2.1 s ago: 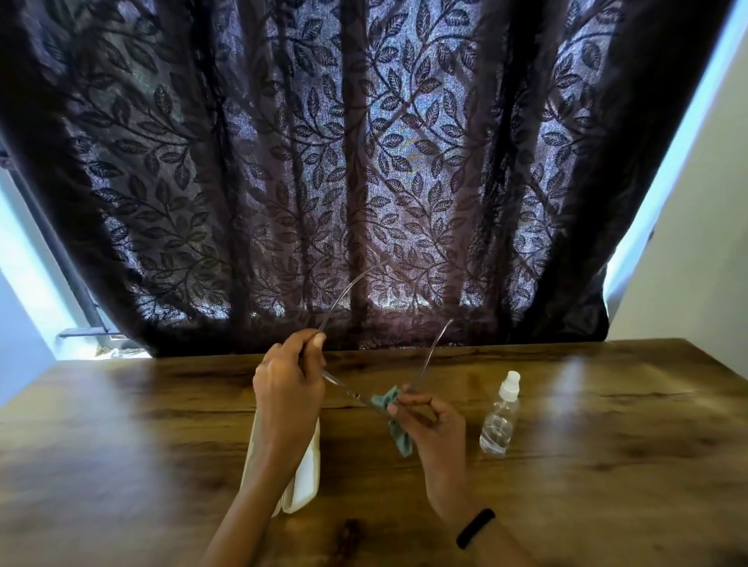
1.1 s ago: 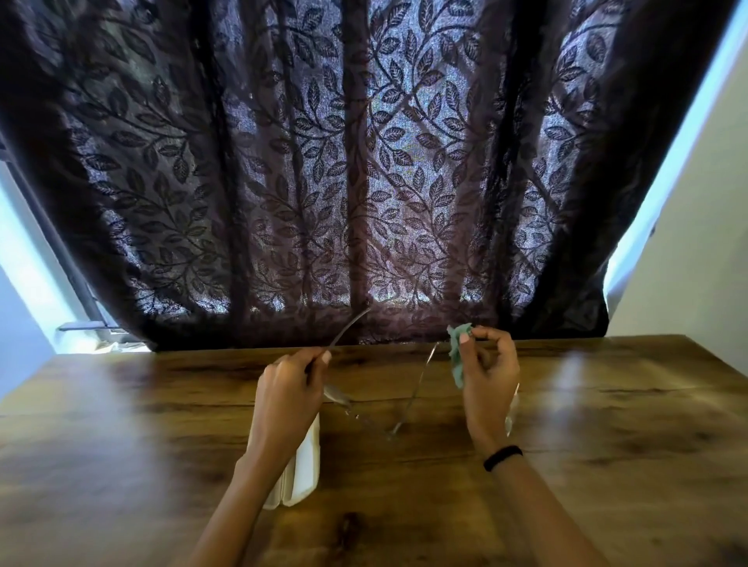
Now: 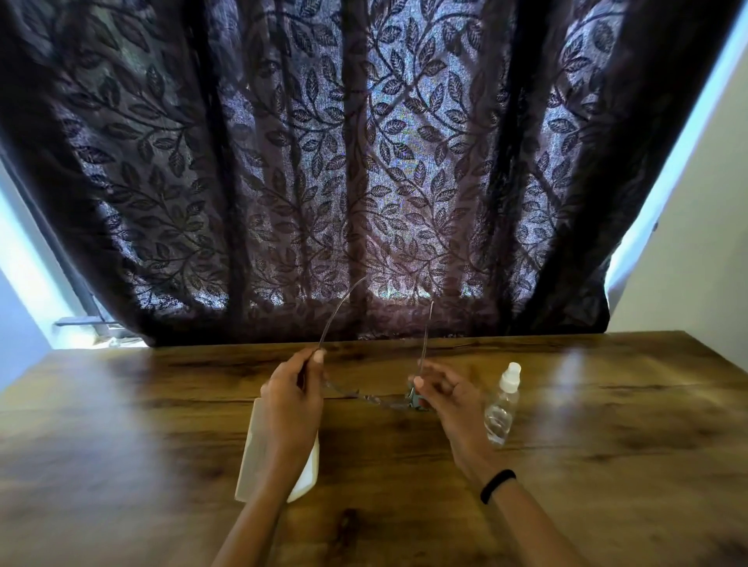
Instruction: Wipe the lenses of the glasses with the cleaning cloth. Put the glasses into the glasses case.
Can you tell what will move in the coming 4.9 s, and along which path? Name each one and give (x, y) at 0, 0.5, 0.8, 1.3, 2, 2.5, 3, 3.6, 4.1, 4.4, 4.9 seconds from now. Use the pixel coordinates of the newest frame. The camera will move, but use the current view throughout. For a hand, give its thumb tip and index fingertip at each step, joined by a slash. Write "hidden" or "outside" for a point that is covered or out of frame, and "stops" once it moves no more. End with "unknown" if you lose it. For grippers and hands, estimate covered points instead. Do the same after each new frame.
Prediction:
thin-framed glasses: (368, 399) (368, 400) (372, 400) (364, 397) (374, 396) (367, 403) (289, 419) (291, 437) (302, 441) stops
translucent white glasses case: (278, 454) (278, 454) (278, 454) (278, 454) (278, 454) (278, 454) (278, 454) (278, 454) (281, 442) (288, 436) (292, 435)
left hand: (319, 351)/(325, 351) (322, 371)/(328, 363) (326, 374)/(333, 363) (310, 373)/(313, 361) (324, 400)/(337, 392) (313, 404)/(323, 405) (280, 474)/(254, 443) (305, 471)/(278, 447) (315, 473)/(293, 445) (315, 477)/(295, 447) (308, 472)/(296, 447)
right hand: (416, 381)/(419, 362) (417, 376)/(418, 352) (415, 393)/(395, 371) (418, 394)/(414, 384) (423, 386)/(417, 381) (415, 380)/(415, 392) (316, 363)/(324, 376) (295, 381)/(313, 385) (314, 391)/(329, 397) stops

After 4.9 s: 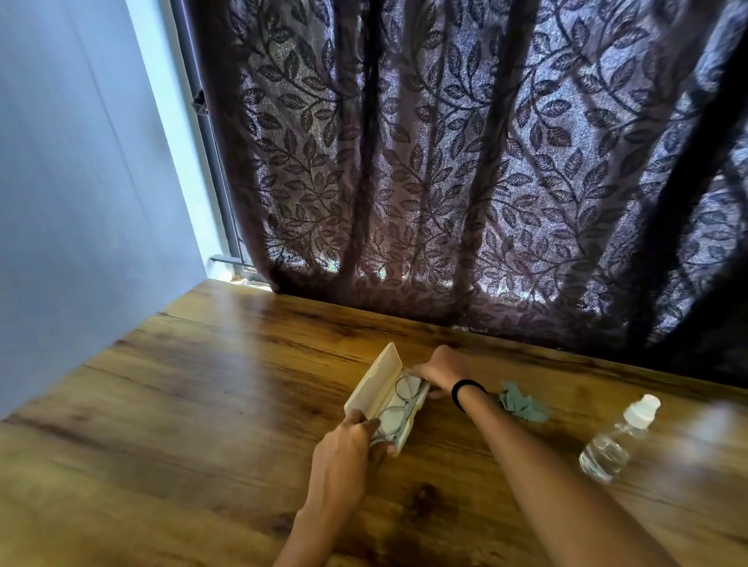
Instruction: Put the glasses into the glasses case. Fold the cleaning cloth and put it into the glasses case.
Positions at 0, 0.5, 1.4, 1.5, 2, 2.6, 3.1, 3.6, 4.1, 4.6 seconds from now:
thin-framed glasses: (400, 408) (401, 407) (402, 404) (426, 395) stops
green cleaning cloth: (521, 403) (521, 403) (521, 403) (521, 403) (521, 403) (539, 387) (558, 368) (555, 374) (553, 363) (543, 358)
left hand: (396, 437)/(387, 411) (392, 440)/(388, 414) (397, 430)/(390, 404) (413, 420)/(407, 399) (490, 401)/(489, 394) (514, 392)/(528, 372) (541, 379)/(535, 373) (509, 361)/(510, 362) (480, 363)/(481, 356) (479, 332)/(482, 330)
right hand: (412, 368)/(424, 374) (409, 369)/(427, 358) (444, 350)/(456, 359) (470, 348)/(478, 359) (545, 397)/(543, 396) (543, 396)/(541, 391) (549, 348)/(540, 345) (555, 342)/(538, 343) (569, 331)/(556, 331) (574, 343)/(563, 343)

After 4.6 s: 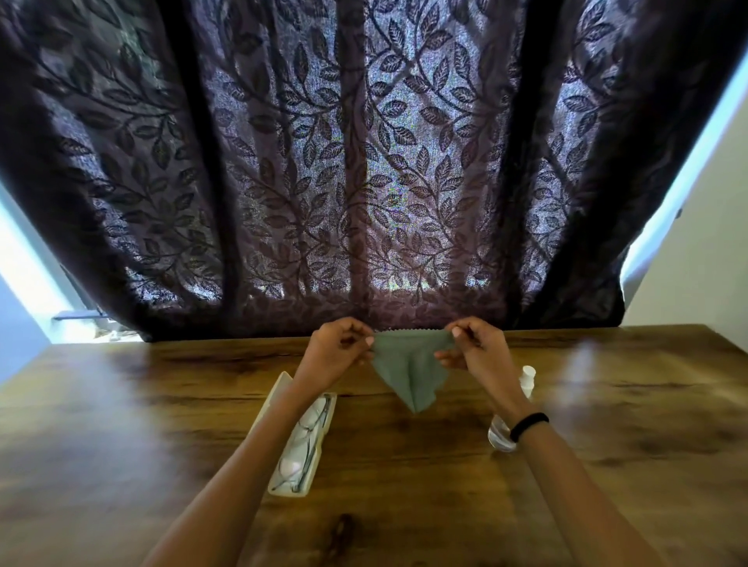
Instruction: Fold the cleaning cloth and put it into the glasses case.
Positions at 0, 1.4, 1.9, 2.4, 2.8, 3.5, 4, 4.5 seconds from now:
green cleaning cloth: (411, 365) (401, 398) (402, 395) (400, 395) (401, 406) (397, 398) (405, 398) (399, 397)
left hand: (370, 339)/(372, 337) (361, 378)/(366, 376) (379, 403)/(375, 390) (371, 403)/(377, 398) (363, 418)/(376, 405) (363, 384)/(366, 382) (403, 414)/(400, 396) (391, 413)/(393, 392)
right hand: (456, 329)/(446, 332) (442, 380)/(433, 385) (436, 395)/(431, 382) (430, 409)/(426, 406) (434, 418)/(428, 415) (433, 384)/(433, 392) (428, 389)/(424, 388) (409, 382)/(413, 380)

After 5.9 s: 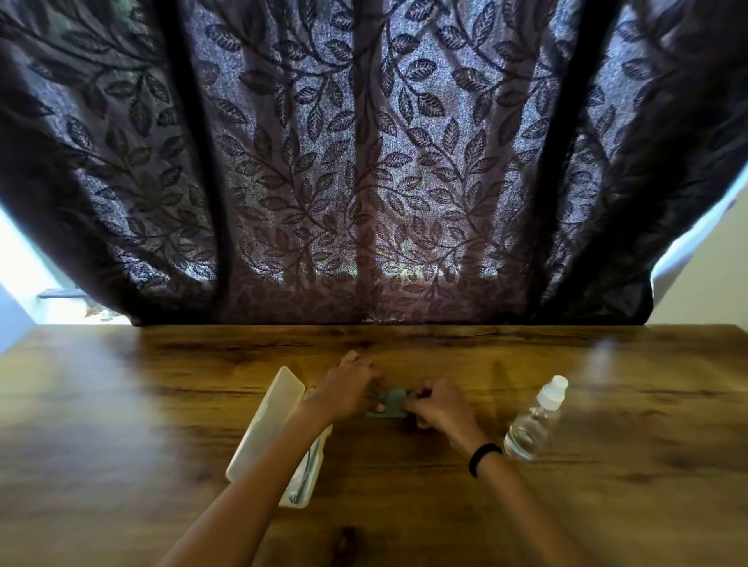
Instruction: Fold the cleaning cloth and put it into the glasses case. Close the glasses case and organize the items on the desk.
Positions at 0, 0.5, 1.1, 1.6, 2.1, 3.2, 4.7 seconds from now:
green cleaning cloth: (390, 403) (338, 402) (273, 440) (302, 438) (305, 433) hidden hidden
translucent white glasses case: (280, 438) (280, 438) (280, 438) (280, 438) (280, 438) (307, 444) (311, 445)
left hand: (383, 403)/(382, 379) (328, 406)/(327, 396) (271, 461)/(267, 426) (298, 442)/(294, 409) (247, 386)/(239, 383) (329, 416)/(300, 397) (511, 421)/(484, 377)
right hand: (400, 399)/(408, 403) (354, 382)/(357, 376) (282, 413)/(284, 405) (304, 401)/(299, 399) (324, 385)/(322, 385) (334, 415)/(331, 416) (524, 363)/(528, 346)

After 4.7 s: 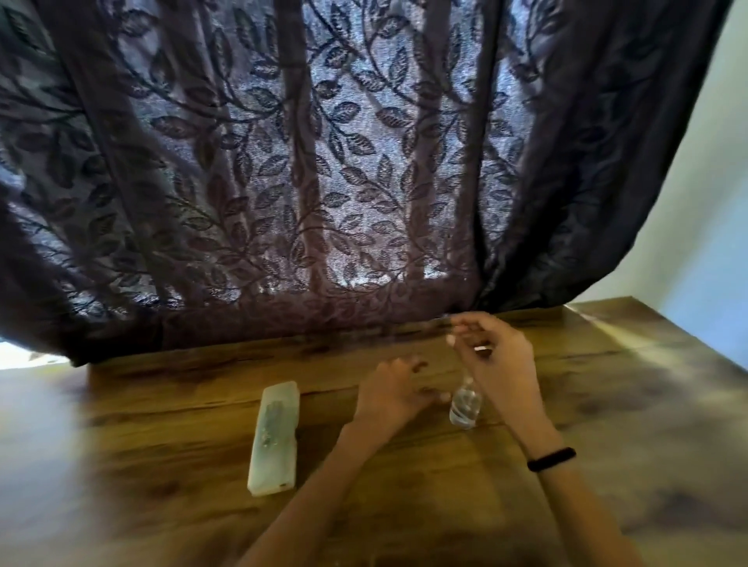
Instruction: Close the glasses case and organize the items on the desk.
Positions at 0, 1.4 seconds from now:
small clear spray bottle: (470, 392) (308, 361)
left hand: (447, 391)/(424, 358) (317, 354)/(307, 338)
right hand: (448, 337)/(449, 322) (312, 340)/(302, 311)

